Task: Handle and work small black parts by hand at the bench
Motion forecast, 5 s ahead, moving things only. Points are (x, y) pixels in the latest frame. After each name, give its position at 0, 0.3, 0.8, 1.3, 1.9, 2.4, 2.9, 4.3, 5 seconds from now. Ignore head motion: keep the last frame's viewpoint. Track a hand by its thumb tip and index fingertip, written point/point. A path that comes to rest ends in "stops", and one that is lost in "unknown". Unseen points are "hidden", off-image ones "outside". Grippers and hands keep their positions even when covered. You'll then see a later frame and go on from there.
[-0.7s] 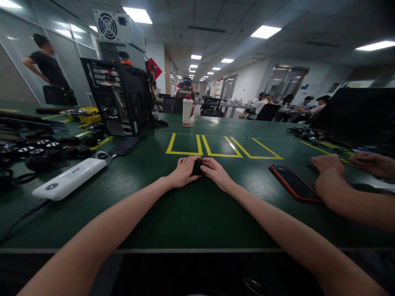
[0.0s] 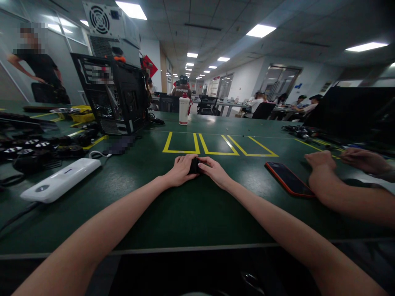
black plastic housing: (193, 166) (193, 165) (193, 166) (188, 165) (190, 162) (189, 238) (172, 252) (187, 167) (194, 164)
black plastic cap piece: (197, 167) (197, 166) (198, 165) (203, 169) (202, 169) (208, 234) (194, 263) (194, 169) (199, 164)
left hand: (197, 175)/(199, 157) (197, 174)/(199, 157) (196, 174)/(199, 157) (194, 173)/(192, 157) (195, 168)/(193, 154) (191, 262)/(207, 220) (177, 283)/(195, 250) (191, 173)/(193, 163) (201, 175)/(200, 150)
right hand: (200, 165)/(198, 160) (200, 168)/(200, 163) (199, 171)/(201, 163) (199, 175)/(200, 163) (200, 172)/(200, 164) (208, 250)/(200, 211) outside/(181, 229) (196, 167)/(191, 163) (199, 169)/(197, 158)

